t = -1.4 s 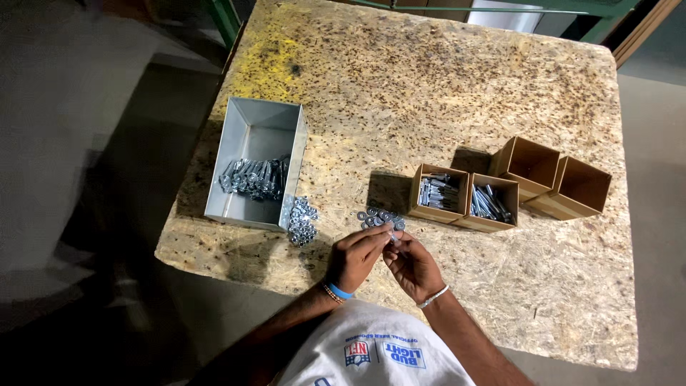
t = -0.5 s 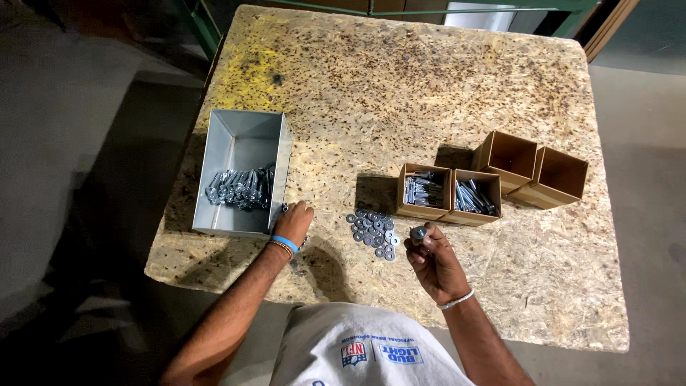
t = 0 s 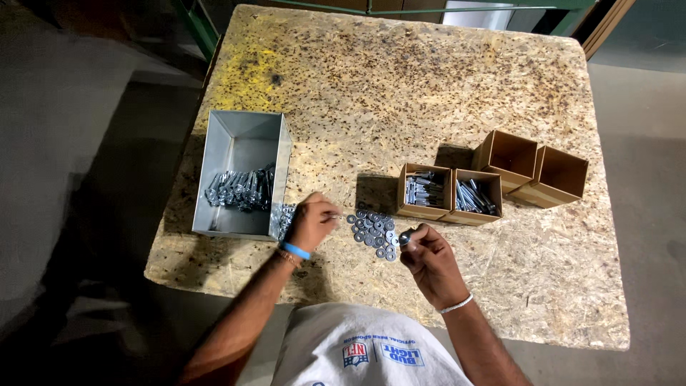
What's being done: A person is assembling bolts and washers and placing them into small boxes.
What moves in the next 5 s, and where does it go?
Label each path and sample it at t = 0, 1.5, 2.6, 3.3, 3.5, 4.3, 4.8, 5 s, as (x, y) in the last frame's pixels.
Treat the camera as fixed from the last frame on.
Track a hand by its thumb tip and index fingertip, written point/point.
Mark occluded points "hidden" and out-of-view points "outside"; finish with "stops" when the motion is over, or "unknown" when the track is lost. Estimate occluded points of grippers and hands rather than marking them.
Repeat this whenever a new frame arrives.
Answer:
steel bolt with washer: (406, 240) (403, 244) (373, 246) (253, 168) hidden hidden hidden hidden
left hand: (336, 221)/(338, 217) (385, 245)/(391, 224) (352, 238)/(356, 246) (249, 179)/(245, 183) (259, 194)/(256, 193) (418, 187)/(423, 185) (433, 187)/(433, 185) (432, 192)/(433, 182)
right hand: (407, 246)/(413, 240) (390, 247)/(398, 243) (362, 252)/(368, 243) (392, 208)/(391, 204) (444, 198)/(448, 194) (477, 194)/(480, 193) (478, 192)/(481, 193) (487, 199)/(486, 193)

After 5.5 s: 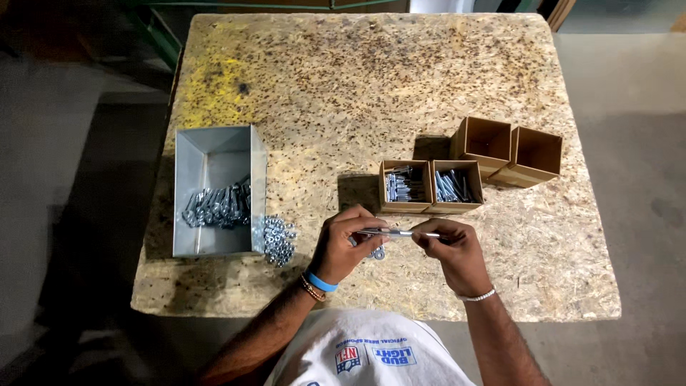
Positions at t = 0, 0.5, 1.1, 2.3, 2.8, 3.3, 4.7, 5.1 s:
steel bolt: (419, 234) (395, 256) (418, 256) (369, 246) (363, 254) (365, 251) (336, 256) (318, 249)
left hand: (386, 234)/(388, 223) (361, 230)/(357, 224) (355, 224)/(356, 222) (276, 259)/(275, 254) (336, 258)/(341, 247) (341, 259)/(349, 249) (322, 259)/(326, 256) (308, 243)/(314, 231)
right hand: (412, 238)/(414, 232) (397, 255)/(390, 255) (413, 250)/(416, 254) (368, 252)/(366, 250) (354, 257)/(360, 254) (357, 252)/(361, 254) (337, 249)/(335, 262) (323, 236)/(313, 253)

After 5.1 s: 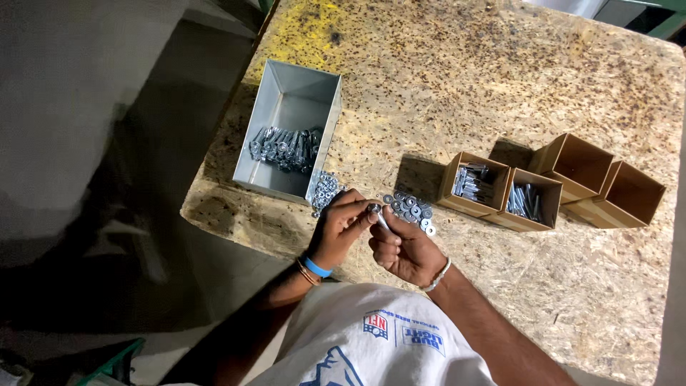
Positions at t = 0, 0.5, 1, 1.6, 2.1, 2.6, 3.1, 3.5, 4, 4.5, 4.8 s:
steel bolt: (381, 219) (305, 125) hidden hidden hidden hidden hidden hidden hidden hidden hidden
steel bolt: hidden hidden hidden hidden (536, 187) (545, 230) (501, 240) (454, 246) (459, 249) (456, 242) (444, 233)
metal sleeve: hidden hidden hidden hidden hidden hidden (459, 217) (447, 242) hidden hidden hidden
left hand: (375, 209)/(383, 200) (305, 121)/(300, 126) (351, 156)/(356, 159) (435, 198)/(437, 196) (469, 190)/(472, 187) (463, 189)/(468, 179) (450, 220)/(457, 210) (440, 242)/(448, 234) (396, 214)/(397, 197) (393, 211)/(402, 208) (399, 211)/(403, 208)
right hand: (387, 208)/(373, 221) (461, 213)/(456, 210) (505, 228)/(511, 225) (520, 204)/(521, 204) (536, 194)/(539, 199) (551, 241)/(547, 238) (491, 237)/(496, 232) (467, 245)/(458, 237) (459, 250)/(457, 249) (458, 244)/(455, 244) (446, 235)/(443, 235)

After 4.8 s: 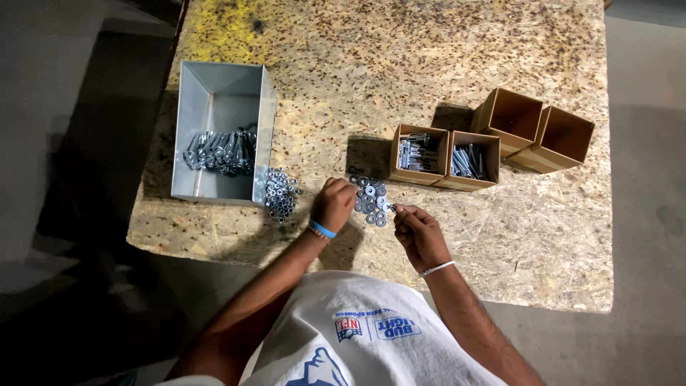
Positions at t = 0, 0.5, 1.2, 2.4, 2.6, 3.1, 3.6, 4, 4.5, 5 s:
steel bolt: (396, 209) (372, 214) (374, 207) (392, 217) (394, 217) (392, 217) (361, 214) (252, 160) hidden hidden
left hand: (353, 195)/(356, 191) (350, 210)/(357, 208) (301, 189)/(299, 190) (372, 216)/(378, 200) (367, 216)/(374, 208) (370, 218)/(375, 201) (353, 212)/(352, 216) (254, 164)/(253, 159) (243, 155)/(250, 157) (399, 156)/(404, 155)
right hand: (397, 210)/(395, 211) (370, 208)/(369, 210) (379, 211)/(378, 207) (381, 217)/(382, 214) (381, 217)/(382, 215) (380, 218)/(382, 214) (365, 216)/(366, 219) (384, 188)/(387, 176) (478, 164)/(476, 162) (468, 164)/(471, 167)

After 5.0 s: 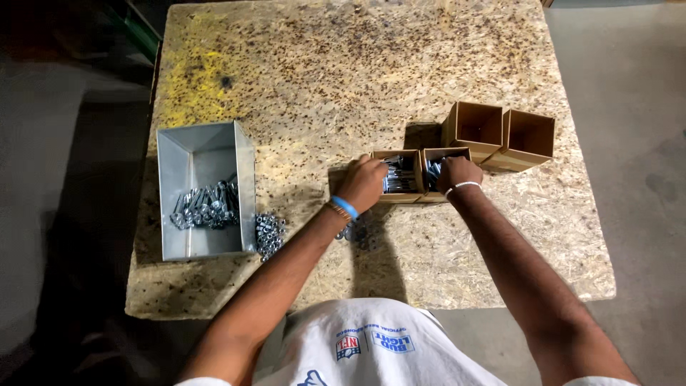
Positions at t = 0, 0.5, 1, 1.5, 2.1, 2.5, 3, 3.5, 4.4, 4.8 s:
steel bolt: hidden (462, 200) (437, 222) (368, 233) (382, 240) (383, 236) (367, 245) (364, 227) (371, 237) (369, 238)
metal sleeve: hidden hidden (393, 174) (340, 222) hidden hidden hidden hidden hidden hidden
left hand: (377, 179)/(381, 178) (394, 176)/(397, 176) (387, 191)/(388, 176) (358, 229)/(353, 218) (335, 227)/(333, 221) (337, 231)/(334, 230) (349, 248)/(355, 242) (283, 220)/(281, 221) (352, 237)/(355, 225) (351, 242)/(356, 228)
right hand: (445, 174)/(449, 176) (488, 205)/(468, 205) (441, 230)/(421, 230) (375, 242)/(366, 242) (387, 243)/(381, 240) (387, 239)/(382, 236) (361, 239)/(360, 238) (370, 233)/(370, 230) (367, 240)/(373, 237) (364, 239)/(369, 237)

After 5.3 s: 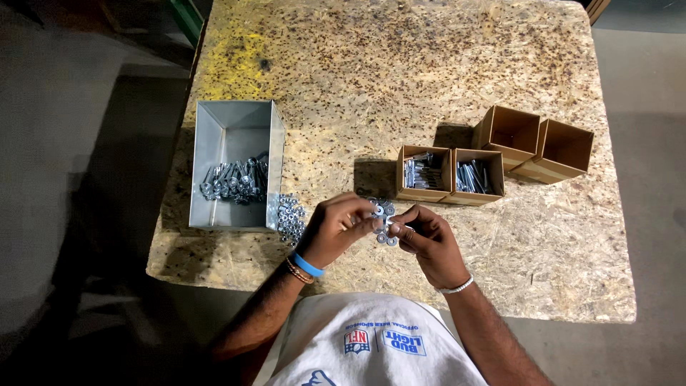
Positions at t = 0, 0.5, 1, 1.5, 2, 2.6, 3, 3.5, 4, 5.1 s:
steel bolt: (399, 225) (396, 227) (365, 231) (297, 207) hidden hidden hidden hidden hidden hidden
steel bolt: hidden hidden hidden hidden hidden hidden (520, 186) (440, 218) (395, 220) (409, 232)
metal sleeve: hidden hidden hidden hidden hidden hidden hidden (408, 171) (376, 209) hidden
left hand: (381, 228)/(382, 205) (371, 221)/(378, 216) (355, 225)/(354, 233) (299, 211)/(299, 200) (258, 187)/(266, 179) (408, 175)/(411, 176) (426, 168)/(426, 177) (417, 180)/(405, 151) (389, 216)/(378, 203) (363, 235)/(355, 227)
right hand: (392, 228)/(397, 228) (387, 231)/(393, 229) (367, 232)/(369, 233) (345, 209)/(349, 203) (482, 177)/(480, 173) (475, 176)/(476, 178) (520, 179)/(517, 183) (443, 222)/(442, 218) (405, 229)/(402, 224) (413, 230)/(409, 229)

